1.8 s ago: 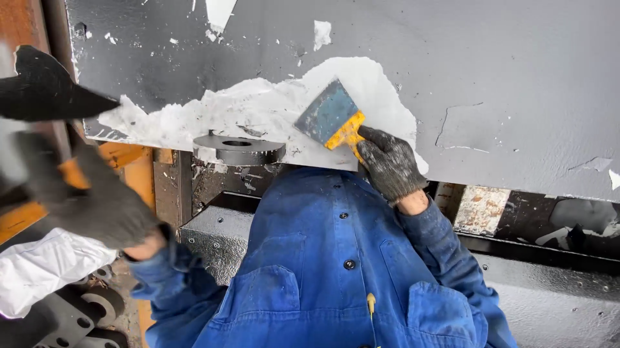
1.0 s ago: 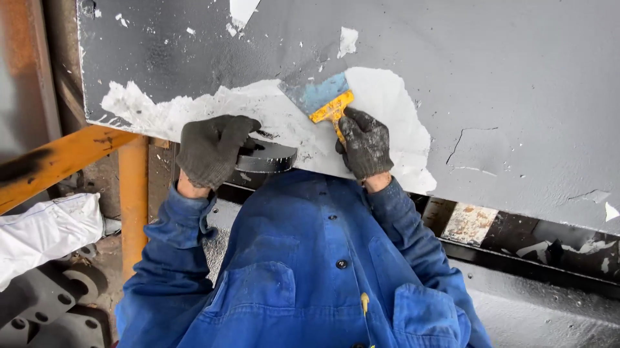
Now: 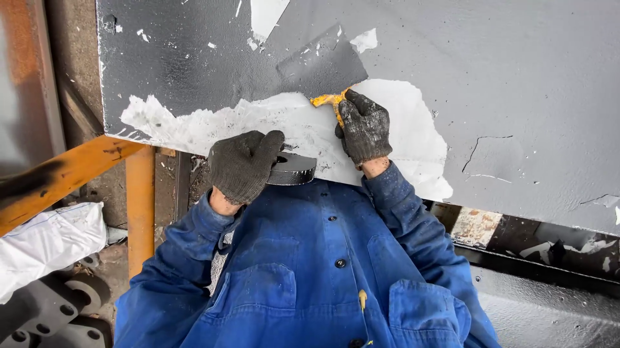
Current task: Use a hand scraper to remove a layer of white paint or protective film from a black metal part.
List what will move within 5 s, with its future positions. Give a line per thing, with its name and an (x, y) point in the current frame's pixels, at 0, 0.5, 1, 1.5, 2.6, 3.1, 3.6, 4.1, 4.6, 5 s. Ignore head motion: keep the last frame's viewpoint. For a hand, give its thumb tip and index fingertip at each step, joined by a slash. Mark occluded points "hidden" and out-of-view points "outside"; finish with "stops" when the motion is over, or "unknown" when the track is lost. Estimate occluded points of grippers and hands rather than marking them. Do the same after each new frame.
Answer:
yellow-handled scraper: (327, 98) (314, 92) (317, 90) hidden (298, 18) (292, 67) (302, 84) (276, 104) (304, 93) (295, 79)
long peeled paint sheet: (323, 64) (319, 60) (312, 54) (309, 50) (259, 13) (221, 58) (35, 190) (188, 169) hidden hidden
left hand: (276, 134)/(268, 156) (280, 132)/(265, 162) (273, 133)/(274, 149) (272, 133)/(270, 156) (265, 80)/(253, 76) (230, 101)/(242, 92) (89, 187)/(121, 170) (221, 139)/(241, 124) (250, 127)/(254, 128) (268, 104)/(260, 76)
right hand: (343, 101)/(346, 96) (332, 88)/(326, 95) (324, 76)/(319, 83) (325, 62)/(323, 67) (316, 42)/(319, 33) (315, 73)/(314, 70) (321, 100)/(322, 92) (290, 117)/(298, 106) (320, 105)/(324, 95) (310, 93)/(316, 79)

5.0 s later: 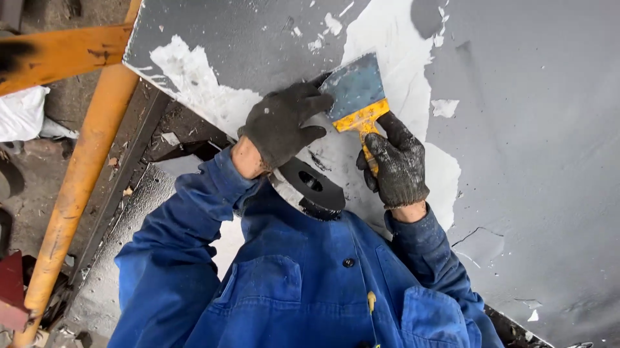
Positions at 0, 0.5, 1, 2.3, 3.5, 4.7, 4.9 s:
yellow-handled scraper: (359, 111) (365, 120) (357, 113) (368, 108) (353, 16) (345, 111) (359, 118)
left hand: (327, 129)/(332, 97) (319, 112)/(338, 100) (327, 110)/(345, 94) (346, 125)/(359, 90) (332, 37)/outside (262, 96)/(247, 72) (273, 95)/(254, 72)
right hand: (370, 137)/(377, 119) (372, 151)/(376, 135) (356, 140)/(361, 125) (370, 141)/(369, 124) (345, 39)/(337, 41) (350, 123)/(342, 126) (358, 131)/(353, 133)

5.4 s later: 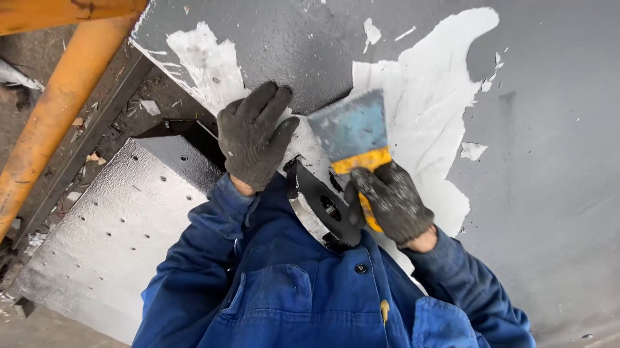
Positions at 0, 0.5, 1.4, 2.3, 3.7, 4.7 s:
yellow-handled scraper: (359, 157) (377, 166) (370, 174) (354, 143) (372, 155) (368, 160)
left hand: (302, 108)/(291, 83) (307, 153)/(310, 134) (312, 178)/(328, 158) (326, 175)/(342, 141) (319, 177)/(334, 141) (335, 158)/(351, 120)
right hand: (358, 166)/(351, 174) (382, 185)/(386, 156) (367, 166)/(366, 165) (366, 137)/(357, 137) (371, 139)/(359, 145) (362, 151)/(363, 145)

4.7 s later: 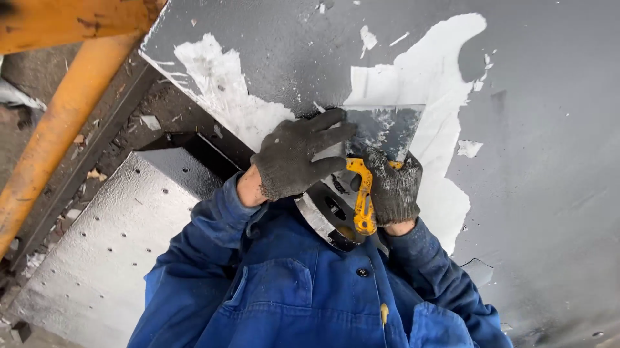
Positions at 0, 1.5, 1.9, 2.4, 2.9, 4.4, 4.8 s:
yellow-handled scraper: (373, 162) (400, 206) (406, 189) (417, 169) (421, 175) (416, 175) (441, 168)
left hand: (342, 161)/(356, 125) (429, 85)/(445, 46) (412, 143)/(441, 114) (410, 163)/(445, 160) (413, 175)/(443, 171) (403, 205)/(383, 187) (428, 190)/(403, 175)
right hand: (367, 155)/(367, 149) (414, 206)/(404, 193) (424, 193)/(413, 186) (442, 168)/(422, 167) (430, 173)/(426, 165) (442, 176)/(427, 174) (425, 192)/(432, 185)

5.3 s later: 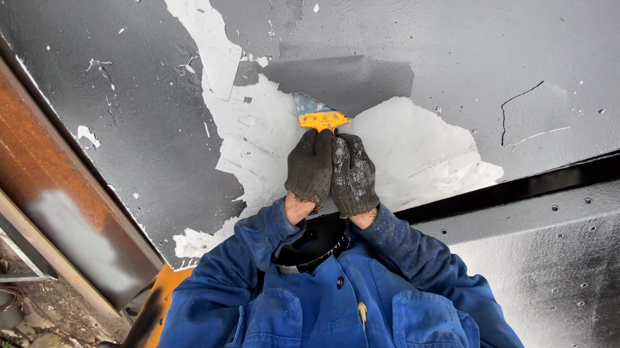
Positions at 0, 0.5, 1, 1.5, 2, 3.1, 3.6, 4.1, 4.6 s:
yellow-handled scraper: (323, 118) (316, 105) (308, 99) (320, 105) (318, 99) hidden (312, 20) outside outside
wide peeled paint sheet: (344, 83) (342, 75) (338, 68) (338, 61) (337, 57) (345, 29) (357, 8) (372, 2) outside
left hand: (330, 135)/(320, 134) (332, 111)/(325, 119) (329, 105)/(326, 115) (321, 118)/(321, 123) (320, 97)/(323, 109) (304, 54)/(314, 67) (299, 36)/(301, 48) (315, 4)/(322, 27) (338, 8)/outside
right hand: (337, 139)/(335, 134) (336, 121)/(332, 119) (329, 110)/(331, 102) (325, 129)/(331, 119) (327, 99)/(325, 103) (328, 64)/(336, 46) (325, 43)/(329, 19) (326, 8)/(326, 20) outside

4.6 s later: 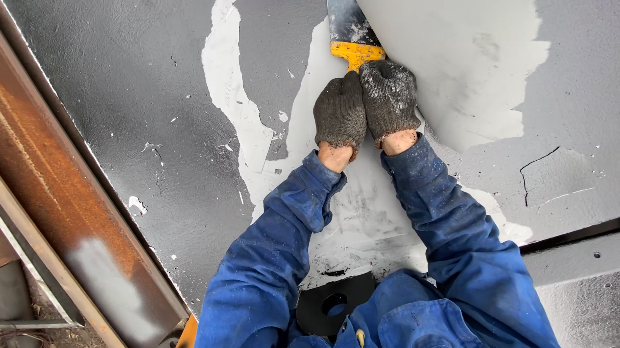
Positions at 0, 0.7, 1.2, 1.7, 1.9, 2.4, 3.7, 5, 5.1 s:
yellow-handled scraper: (356, 48) (366, 0) outside outside outside outside (372, 55) stops
wide peeled paint sheet: (455, 63) (472, 54) (472, 48) (464, 52) (375, 72) (449, 62) (491, 23) (464, 64) (462, 63)
left hand: (361, 93)/(354, 80) (354, 24)/(356, 51) (360, 9)/(359, 32) (302, 39)/(297, 41) (300, 11)/(294, 19) outside (342, 57)/(341, 54) (369, 56)/(355, 52) (370, 55)/(353, 51)
right hand: (364, 76)/(366, 83) (368, 30)/(370, 35) (378, 9)/(370, 12) (378, 23)/(378, 10) (376, 16)/(379, 0) (367, 12)/outside (424, 38)/outside outside (586, 172)/outside

